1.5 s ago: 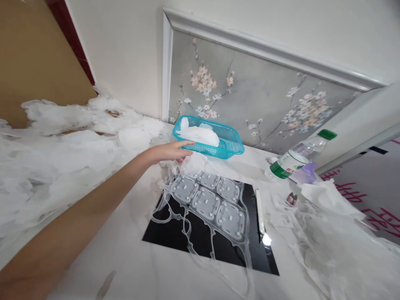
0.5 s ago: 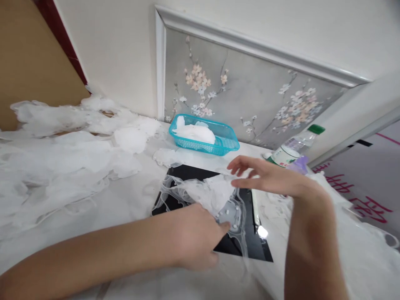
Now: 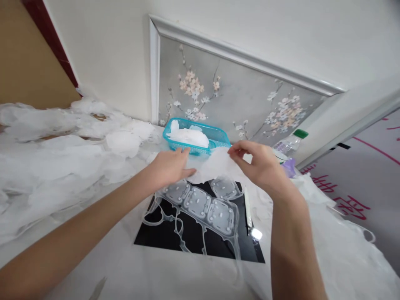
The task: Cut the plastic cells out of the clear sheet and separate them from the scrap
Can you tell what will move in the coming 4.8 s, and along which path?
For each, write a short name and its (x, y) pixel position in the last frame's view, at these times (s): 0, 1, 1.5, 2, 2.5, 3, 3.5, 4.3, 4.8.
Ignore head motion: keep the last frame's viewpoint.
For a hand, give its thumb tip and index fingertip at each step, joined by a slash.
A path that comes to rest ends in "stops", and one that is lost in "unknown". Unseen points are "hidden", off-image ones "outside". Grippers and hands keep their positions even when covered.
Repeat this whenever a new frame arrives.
clear plastic cell sheet: (203, 200) (219, 187) (222, 192) (213, 206) stops
left hand: (195, 170)/(190, 152) (219, 176)/(221, 172) (223, 176)/(224, 174) (225, 174)/(224, 181) (231, 176)/(226, 183) (228, 178)/(229, 180) (222, 180)/(218, 186) (217, 157)/(214, 165) (218, 165)/(216, 170)
right hand: (235, 155)/(230, 157) (282, 159)/(269, 166) (269, 165)/(257, 166) (222, 174)/(224, 169) (227, 179)/(224, 176) (231, 170)/(229, 178) (254, 152)/(254, 157) (224, 170)/(228, 172) (225, 167)/(224, 173)

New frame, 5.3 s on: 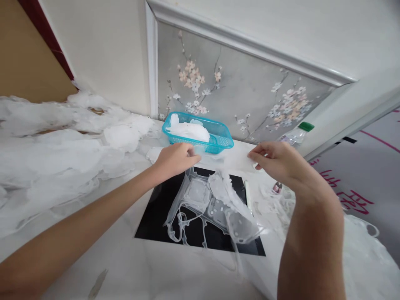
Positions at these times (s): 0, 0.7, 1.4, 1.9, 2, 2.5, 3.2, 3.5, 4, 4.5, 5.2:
clear plastic cell sheet: (211, 202) (213, 205) (213, 205) (213, 204) (213, 204) (215, 204) (212, 205) (215, 205) (215, 194) (211, 188) (209, 189)
pale green craft knife: (249, 198) (249, 198) (249, 198) (249, 198) (249, 198) (249, 198) (249, 198) (249, 198) (249, 198) (257, 203) (286, 139)
left hand: (198, 159)/(191, 163) (215, 172)/(222, 158) (220, 166)/(213, 172) (221, 160)/(213, 168) (222, 159)/(214, 168) (222, 153)/(215, 165) (210, 158)/(204, 166) (230, 173)/(218, 158) (220, 152)/(218, 157) (208, 153)/(212, 143) (211, 157)/(215, 137)
right hand: (252, 154)/(250, 159) (242, 155)/(246, 165) (221, 162)/(227, 171) (216, 171)/(221, 180) (213, 166)/(218, 181) (224, 165)/(231, 176) (237, 164)/(246, 176) (235, 144)/(236, 157) (250, 166)/(257, 176) (246, 188)/(248, 191) (284, 135)/(289, 138)

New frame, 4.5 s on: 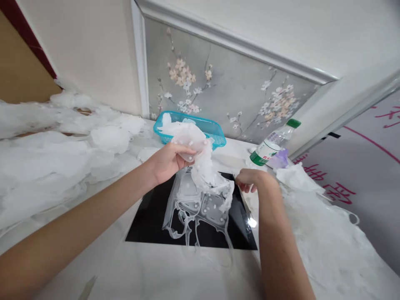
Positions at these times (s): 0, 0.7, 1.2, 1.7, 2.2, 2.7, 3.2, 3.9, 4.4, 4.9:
clear plastic cell sheet: (201, 187) (200, 189) (200, 188) (199, 189) (200, 189) (199, 190) (199, 192) (200, 192) (198, 195) (199, 197)
pale green craft knife: (247, 200) (266, 138) hidden hidden hidden hidden (216, 143) (214, 153) (211, 152) (199, 158)
left hand: (198, 153)/(202, 142) (201, 157)/(204, 137) (200, 161)/(209, 135) (199, 161)/(209, 134) (199, 160)/(207, 134) (199, 160)/(208, 134) (201, 165)/(209, 143) (197, 164)/(205, 148) (191, 162)/(184, 144) (192, 167)/(188, 162)
right hand: (239, 186)/(240, 189) (270, 133)/(275, 136) (270, 113)/(274, 107) (263, 117)/(262, 96) (259, 117)/(261, 100) (252, 120)/(256, 102) (214, 152)/(207, 157) (214, 160)/(222, 160) (213, 156)/(216, 156) (200, 160)/(204, 163)

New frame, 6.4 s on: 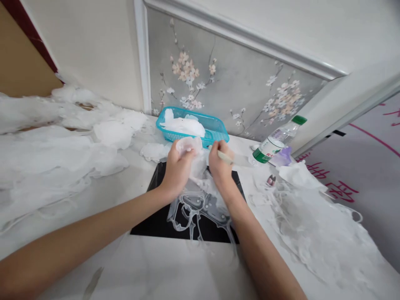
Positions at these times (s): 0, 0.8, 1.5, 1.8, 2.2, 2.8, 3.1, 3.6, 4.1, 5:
clear plastic cell sheet: (197, 192) (200, 187) (199, 189) (202, 186) (202, 186) (204, 187) (203, 184) (199, 183) stops
pale green craft knife: (224, 157) (238, 149) (230, 155) (241, 150) (216, 148) (233, 152) (233, 147) (279, 137) (244, 146) (238, 150)
left hand: (196, 150)/(191, 145) (193, 150)/(192, 150) (188, 151)/(186, 151) (201, 148)/(201, 145) (202, 138)/(201, 142) (205, 143)/(200, 149) (201, 136)/(199, 141) (197, 136)/(193, 143) (200, 136)/(195, 142) (202, 141)/(197, 146)
right hand: (216, 142)/(211, 150) (204, 150)/(220, 146) (207, 154)/(218, 147) (215, 142)/(230, 137) (198, 149)/(219, 138) (199, 159)/(214, 148) (207, 136)/(223, 139) (229, 130)/(234, 133) (203, 146)/(209, 152) (203, 150)/(206, 156)

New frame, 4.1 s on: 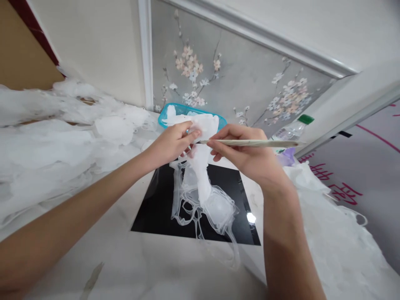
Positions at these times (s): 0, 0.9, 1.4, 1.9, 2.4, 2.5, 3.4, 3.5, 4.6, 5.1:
pale green craft knife: (250, 143) (244, 147) (238, 148) (237, 147) (233, 151) (232, 154) (248, 140) (245, 141) (225, 149) (216, 152)
left hand: (204, 133)/(197, 139) (206, 138)/(200, 143) (203, 140)/(201, 145) (203, 138)/(200, 144) (203, 139)/(200, 146) (203, 139)/(199, 146) (201, 138)/(199, 141) (202, 139)/(198, 143) (205, 145)/(201, 150) (199, 144)/(196, 150)
right hand: (207, 143)/(213, 149) (207, 147)/(209, 154) (202, 148)/(208, 155) (202, 144)/(210, 154) (200, 152)/(203, 157) (200, 154)/(202, 158) (214, 143)/(218, 146) (212, 146)/(216, 148) (196, 154)/(200, 157) (200, 154)/(200, 160)

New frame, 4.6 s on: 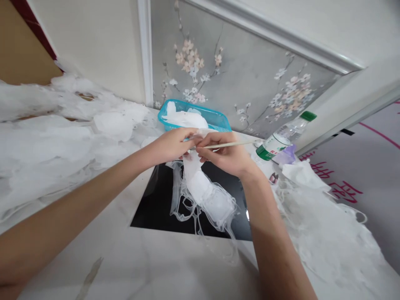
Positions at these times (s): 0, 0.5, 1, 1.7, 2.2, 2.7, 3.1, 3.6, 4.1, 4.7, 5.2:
pale green craft knife: (225, 145) (216, 149) (232, 136) (240, 130) (261, 129) (252, 130) (247, 131) (231, 132) (221, 136) (226, 134) (261, 140)
left hand: (204, 142)/(201, 147) (199, 140)/(196, 147) (190, 146)/(183, 148) (205, 162)/(201, 158) (197, 150)/(198, 148) (198, 150)/(199, 148) (198, 151)/(199, 147) (197, 155)/(197, 151) (191, 151)/(188, 145) (191, 150)/(192, 142) (188, 140)/(193, 131)
right hand: (196, 150)/(200, 153) (200, 151)/(200, 157) (204, 149)/(204, 151) (212, 147)/(214, 153) (230, 138)/(229, 141) (223, 141)/(222, 144) (219, 141)/(219, 145) (207, 144)/(211, 151) (200, 144)/(202, 152) (202, 143)/(205, 151) (236, 117)/(230, 124)

